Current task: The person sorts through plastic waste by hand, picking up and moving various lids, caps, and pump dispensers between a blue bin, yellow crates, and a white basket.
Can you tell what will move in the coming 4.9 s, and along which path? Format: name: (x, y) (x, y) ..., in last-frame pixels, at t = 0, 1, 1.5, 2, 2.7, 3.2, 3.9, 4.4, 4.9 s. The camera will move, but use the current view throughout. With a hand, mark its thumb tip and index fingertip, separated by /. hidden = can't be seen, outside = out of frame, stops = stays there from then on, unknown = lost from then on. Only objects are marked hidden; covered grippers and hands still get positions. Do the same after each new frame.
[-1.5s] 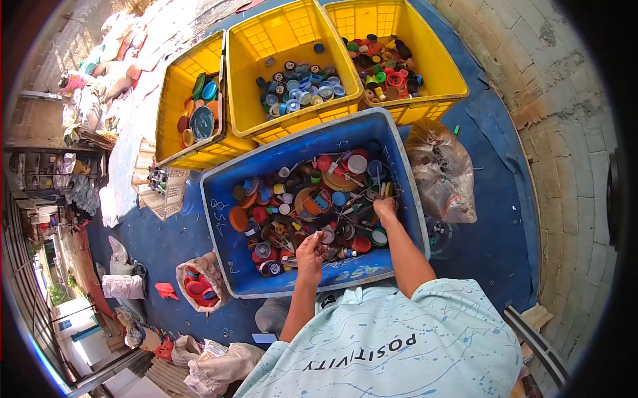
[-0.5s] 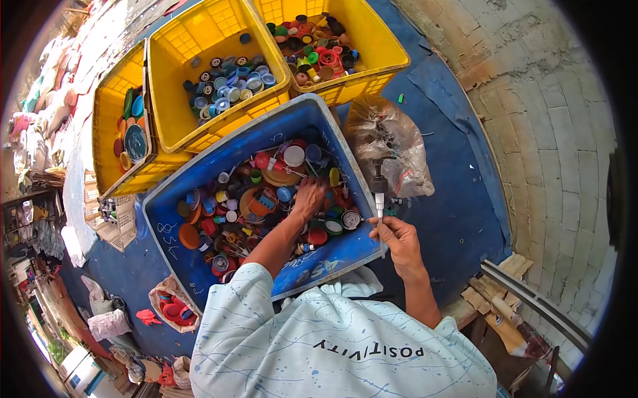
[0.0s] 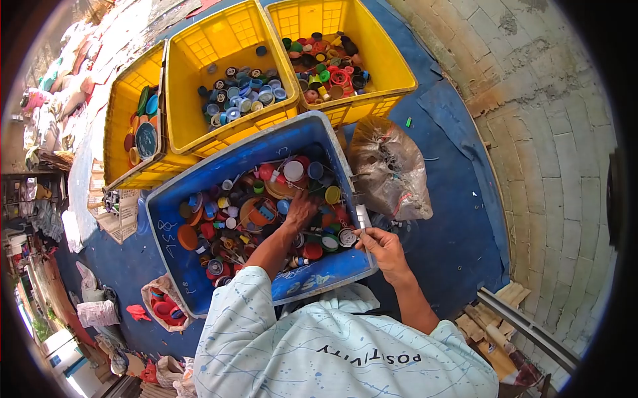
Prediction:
black pump dispenser with white stem: (360, 207) (199, 302) (183, 354) (133, 314) (90, 253) (87, 214) hidden hidden hidden
teal pump dispenser: hidden (212, 337) (194, 366) (144, 330) (91, 265) (85, 223) hidden hidden hidden
left hand: (314, 206)/(316, 199) (224, 344)/(226, 340) (204, 371)/(204, 368) (151, 335)/(152, 332) (94, 271)/(96, 269) (87, 226)/(88, 225) (94, 229)/(98, 229) (107, 257)/(110, 259) (126, 273)/(130, 274)
right hand: (363, 236)/(355, 234) (217, 313)/(217, 312) (196, 362)/(199, 361) (142, 323)/(145, 324) (94, 263)/(96, 264) (87, 218)/(90, 220) (97, 218)/(102, 212) (111, 268)/(117, 259) (149, 315)/(155, 303)

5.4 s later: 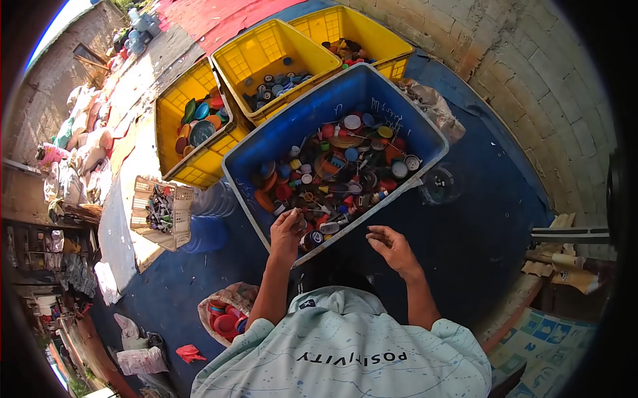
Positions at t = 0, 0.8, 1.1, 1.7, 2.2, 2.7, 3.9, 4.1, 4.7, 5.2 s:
large stained yellow lid: (344, 140) (344, 140) (344, 140) (344, 140) (341, 118) (368, 127) (335, 121) (313, 140) (220, 259) (189, 221)
wide flat tan lid: (325, 164) (325, 164) (325, 164) (325, 164) (325, 164) (321, 161) (299, 167) (275, 197) (196, 307) (174, 251)
left hand: (295, 211)/(298, 212) (313, 174)/(315, 175) (306, 182)/(309, 183) (323, 181)/(325, 183) (310, 170)/(310, 173) (314, 161)/(312, 169) (303, 179)/(304, 180) (284, 210)/(284, 208) (207, 318)/(210, 316) (181, 263)/(183, 264)
right hand: (371, 241)/(371, 229) (370, 159)/(368, 155) (356, 150)/(356, 146) (345, 139)/(344, 134) (353, 117)/(354, 114) (385, 120)/(385, 121) (357, 116)/(355, 115) (338, 136)/(335, 136) (239, 259)/(239, 259) (203, 230)/(205, 226)

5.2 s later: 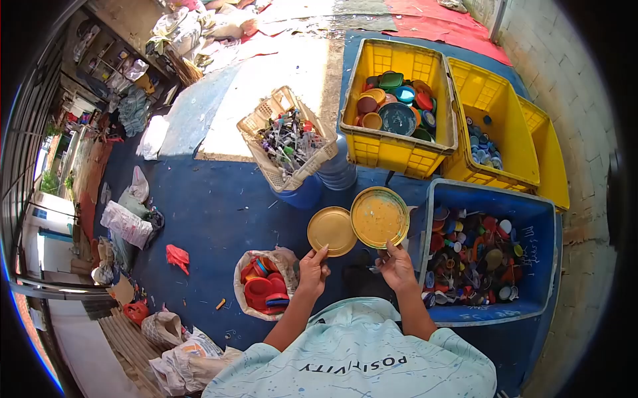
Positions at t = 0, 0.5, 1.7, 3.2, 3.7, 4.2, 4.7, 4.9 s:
large stained yellow lid: (379, 217) (408, 169) (421, 85) stops
wide flat tan lid: (332, 231) (365, 148) (375, 67) stops
small tan lid: (493, 259) (493, 259) (493, 259) (493, 259) (493, 259) (501, 266) (528, 259) (532, 262)
orange lid: hidden hidden hidden hidden hidden (503, 266) (531, 258) (536, 261)
left hand: (326, 247)/(326, 248) (361, 142)/(362, 145) (397, 112)/(401, 117) (493, 278)/(492, 280) (481, 278)/(479, 276) (489, 271)/(486, 270) (524, 255)/(511, 252) (538, 264)/(524, 252)
right hand: (390, 241)/(389, 236) (418, 165)/(416, 163) (406, 124)/(408, 128) (528, 303)/(530, 299) (507, 257)/(506, 248) (509, 265)/(508, 260) (533, 264)/(534, 261) (535, 270)/(541, 264)

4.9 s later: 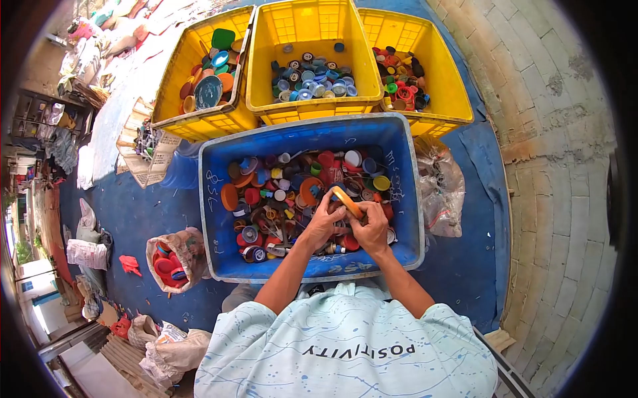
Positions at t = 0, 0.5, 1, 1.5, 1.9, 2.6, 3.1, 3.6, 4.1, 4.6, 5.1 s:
small tan lid: (346, 203) (327, 222) (314, 231) (252, 275) (186, 294) (143, 250) (141, 179) (154, 117) (173, 63) hidden hidden
orange lid: (349, 202) (334, 216) (346, 205) (314, 210) (249, 232) (202, 219) (211, 184) (211, 135) (233, 64) stops
left hand: (342, 207)/(337, 191) (315, 223)/(334, 205) (292, 227)/(319, 214) (246, 280)/(248, 265) (182, 297)/(184, 291) (141, 254)/(143, 249) (136, 182)/(140, 180) (148, 120)/(152, 118) (168, 75)/(171, 77) (173, 123)/(170, 126) (215, 234)/(214, 239)
right hand: (350, 214)/(359, 206) (329, 254)/(341, 197) (363, 231)/(344, 207) (303, 241)/(292, 233) (196, 277)/(199, 269) (162, 234)/(167, 231) (170, 190)/(175, 186) (164, 125)/(169, 124) (183, 87)/(186, 91) (162, 158)/(167, 153) (208, 324)/(213, 322)

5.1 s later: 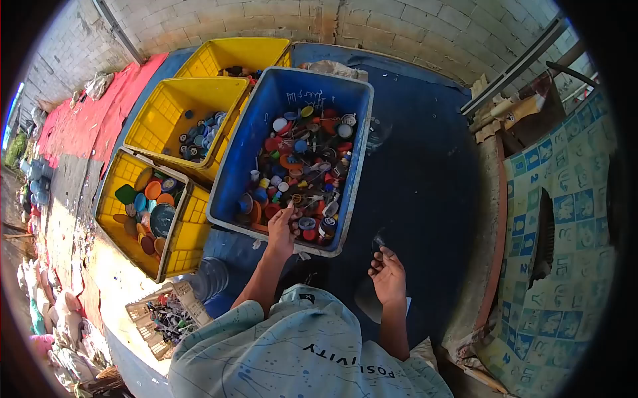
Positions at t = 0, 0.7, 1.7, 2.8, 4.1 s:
left hand: (290, 204)/(294, 211) (310, 178)/(313, 178) (311, 175)/(314, 186) (310, 198)/(312, 201) (313, 206)/(317, 210)
right hand: (385, 257)/(383, 249) (390, 146)/(386, 143) (323, 93)/(318, 96) (295, 164)/(305, 163) (303, 149)/(305, 151)

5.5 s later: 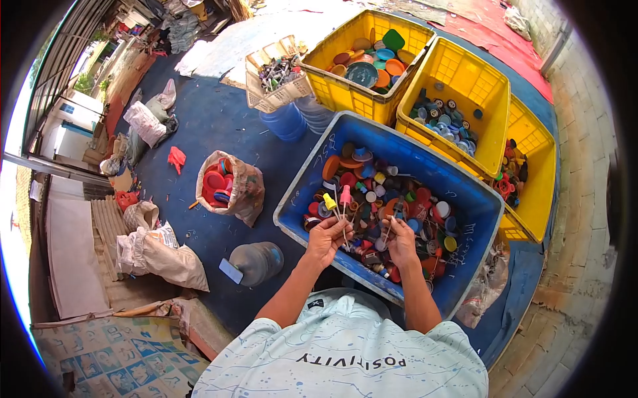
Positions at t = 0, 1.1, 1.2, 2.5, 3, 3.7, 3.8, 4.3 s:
yellow pump dispenser: (330, 204) (182, 184) (186, 180) (243, 62) hidden hidden hidden hidden
pink pump dispenser: (345, 199) (184, 178) (189, 175) (248, 59) hidden hidden hidden hidden
dark pump dispenser with thin tube: (396, 214) (216, 176) (217, 168) (258, 59) hidden hidden hidden hidden
left hand: (342, 221)/(344, 219) (188, 193)/(190, 189) (192, 187)/(194, 184) (245, 67)/(247, 66) (254, 80)/(255, 82) (281, 124)/(277, 130) (286, 150)/(281, 157) (341, 238)/(337, 241)
right hand: (394, 218)/(389, 218) (216, 178)/(216, 179) (216, 171)/(217, 171) (253, 65)/(255, 67) (256, 90)/(265, 92) (248, 169)/(262, 168) (248, 203)/(262, 202) (291, 299)/(301, 298)

